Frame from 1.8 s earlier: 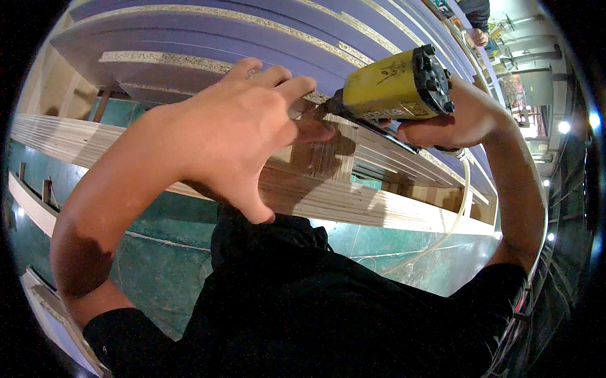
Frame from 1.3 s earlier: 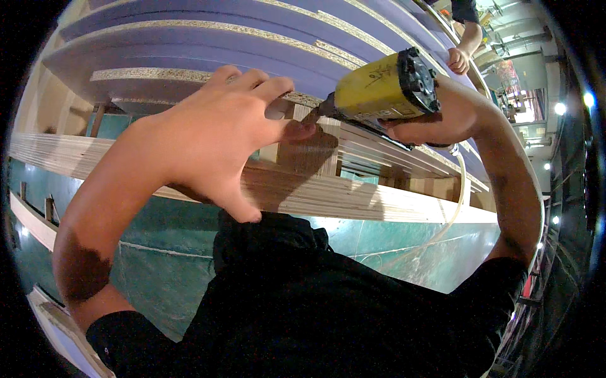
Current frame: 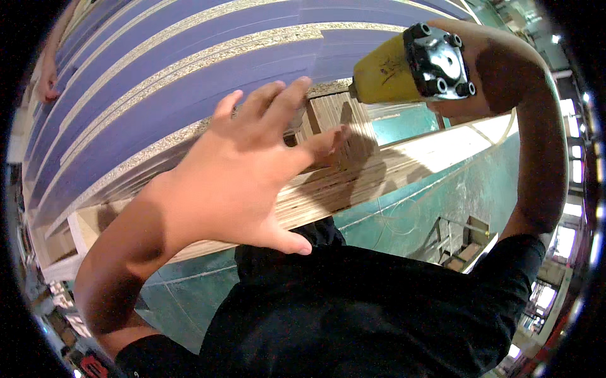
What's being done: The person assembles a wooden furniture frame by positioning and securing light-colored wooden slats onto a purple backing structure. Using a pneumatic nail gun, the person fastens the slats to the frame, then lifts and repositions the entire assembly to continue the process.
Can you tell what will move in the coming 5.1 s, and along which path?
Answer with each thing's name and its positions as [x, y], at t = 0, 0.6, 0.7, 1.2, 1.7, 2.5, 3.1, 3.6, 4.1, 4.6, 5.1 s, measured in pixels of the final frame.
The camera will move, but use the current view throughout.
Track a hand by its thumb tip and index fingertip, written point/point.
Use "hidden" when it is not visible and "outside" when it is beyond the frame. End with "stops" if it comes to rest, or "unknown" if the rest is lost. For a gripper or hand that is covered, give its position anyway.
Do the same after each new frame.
yellow pneumatic nail gun: [409, 70] [383, 54] [382, 54] [387, 55] [402, 63] [454, 294] [172, 254] [156, 238] [154, 281] [148, 290] [145, 270]
left hand: [286, 241]/[333, 138] [311, 211]/[346, 140] [311, 211]/[341, 142] [312, 203]/[348, 139] [306, 212]/[352, 141] [183, 307]/[185, 303] [121, 295]/[115, 291] [37, 253]/[33, 246] [39, 214]/[38, 203] [40, 210]/[39, 198] [38, 214]/[39, 204]
right hand: [441, 126]/[408, 88] [417, 97]/[377, 48] [417, 99]/[373, 50] [421, 99]/[383, 56] [432, 101]/[406, 59] [408, 261]/[408, 226] [178, 266]/[173, 253] [159, 248]/[164, 245] [152, 288]/[157, 287] [145, 296]/[149, 298] [144, 279]/[148, 277]

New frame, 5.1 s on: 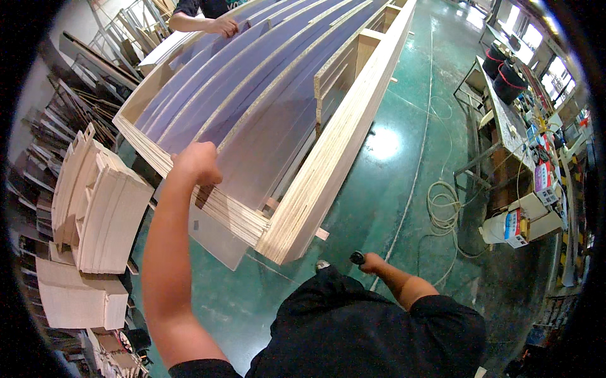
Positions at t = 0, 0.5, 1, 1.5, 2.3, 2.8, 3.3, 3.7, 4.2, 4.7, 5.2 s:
yellow pneumatic nail gun: [357, 258] [379, 279] [451, 228] [226, 163] [221, 165] [226, 168] [222, 174] [188, 145] [192, 146] [197, 146] [165, 124]
left hand: [211, 179]/[208, 168] [204, 199]/[199, 154] [205, 200]/[221, 159] [203, 202]/[225, 159] [200, 202]/[220, 161] [202, 202]/[220, 159] [190, 196]/[201, 144] [171, 186]/[188, 151] [184, 186]/[192, 157] [185, 187]/[192, 150] [162, 168]/[165, 135]
right hand: [363, 268]/[364, 265] [371, 276]/[371, 272] [417, 265]/[442, 232] [217, 201]/[229, 163] [214, 198]/[218, 177] [218, 205]/[221, 183] [208, 210]/[224, 179] [186, 178]/[187, 153] [194, 177]/[188, 156] [193, 179]/[197, 158] [160, 148]/[173, 140]

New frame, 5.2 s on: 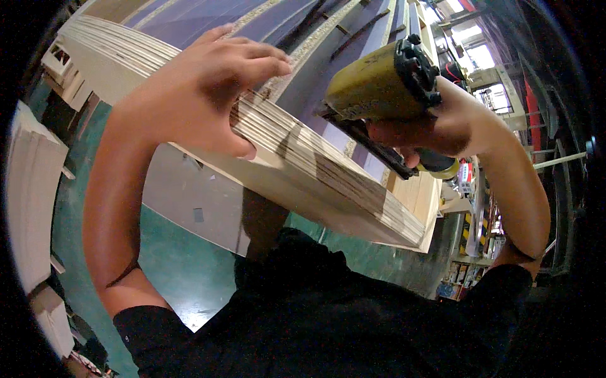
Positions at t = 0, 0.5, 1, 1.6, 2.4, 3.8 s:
yellow pneumatic nail gun: [383, 93] [346, 65] [344, 63] [344, 63] [373, 100] [350, 88]
left hand: [237, 145]/[277, 80] [248, 148]/[285, 84] [240, 138]/[288, 83] [241, 135]/[284, 85] [237, 151]/[291, 75] [250, 140]/[288, 84]
right hand: [373, 140]/[363, 120] [332, 118]/[320, 97] [334, 122]/[311, 86] [331, 114]/[323, 94] [368, 162]/[350, 132] [344, 142]/[334, 102]

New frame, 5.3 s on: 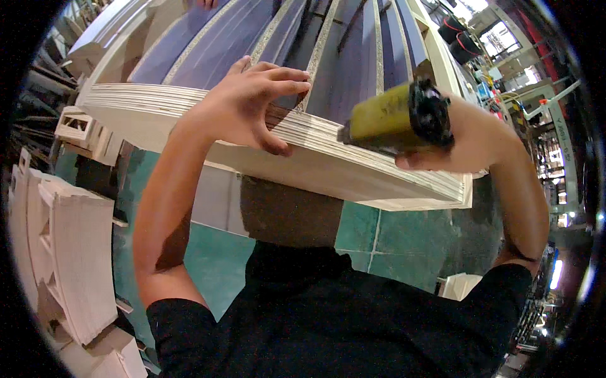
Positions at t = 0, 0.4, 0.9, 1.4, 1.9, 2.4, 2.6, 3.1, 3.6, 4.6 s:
yellow pneumatic nail gun: [396, 119] [381, 97] [297, 60] [297, 65] [298, 64] [330, 71] [276, 38] [203, 41] [211, 41] [218, 60]
left hand: [280, 147]/[308, 86] [231, 140]/[266, 70] [238, 133]/[264, 71] [241, 134]/[265, 77] [237, 134]/[267, 74] [179, 123]/[197, 60] [162, 131]/[192, 64] [176, 117]/[197, 63] [175, 119]/[195, 65] [136, 125]/[159, 52]
right hand: [400, 169]/[384, 128] [383, 143]/[376, 96] [298, 103]/[294, 72] [298, 108]/[293, 72] [299, 106]/[290, 79] [334, 118]/[322, 73] [276, 83]/[276, 54] [198, 74]/[205, 55] [206, 77]/[211, 63] [219, 104]/[213, 74]

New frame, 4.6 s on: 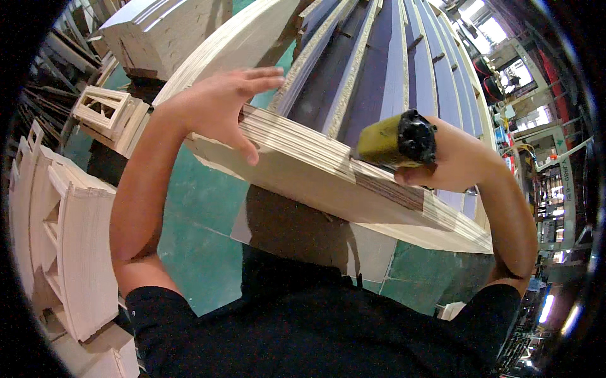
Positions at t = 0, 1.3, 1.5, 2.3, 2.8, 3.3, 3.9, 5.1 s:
yellow pneumatic nail gun: [396, 142] [323, 85] [330, 89] [402, 319] [364, 324] [397, 304] [421, 287] hidden
left hand: [252, 160]/[288, 80] [260, 150]/[288, 91] [259, 149]/[289, 90] [232, 154]/[257, 113] [405, 274]/[404, 274] [416, 295]/[416, 296] [419, 248]/[409, 253] [525, 141]/[525, 141]
right hand: [399, 187]/[383, 149] [319, 131]/[313, 104] [328, 137]/[320, 105] [399, 336]/[399, 310] [357, 327]/[359, 325] [363, 353]/[363, 354] [418, 289]/[418, 290] [455, 196]/[454, 196]

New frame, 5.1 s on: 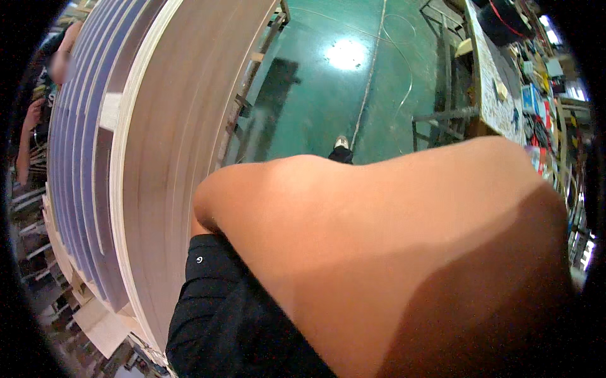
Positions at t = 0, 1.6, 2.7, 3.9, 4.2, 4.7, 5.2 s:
yellow pneumatic nail gun: hidden [359, 63] hidden [65, 90] [65, 91] [65, 90] [84, 50]
left hand: [437, 314]/[447, 305] [322, 173]/[317, 178] [105, 112]/[94, 110] [101, 116]/[95, 111] [100, 116]/[94, 111] [102, 115]/[96, 112] [102, 117]/[94, 117]
right hand: [383, 217]/[388, 214] [349, 59]/[352, 66] unknown

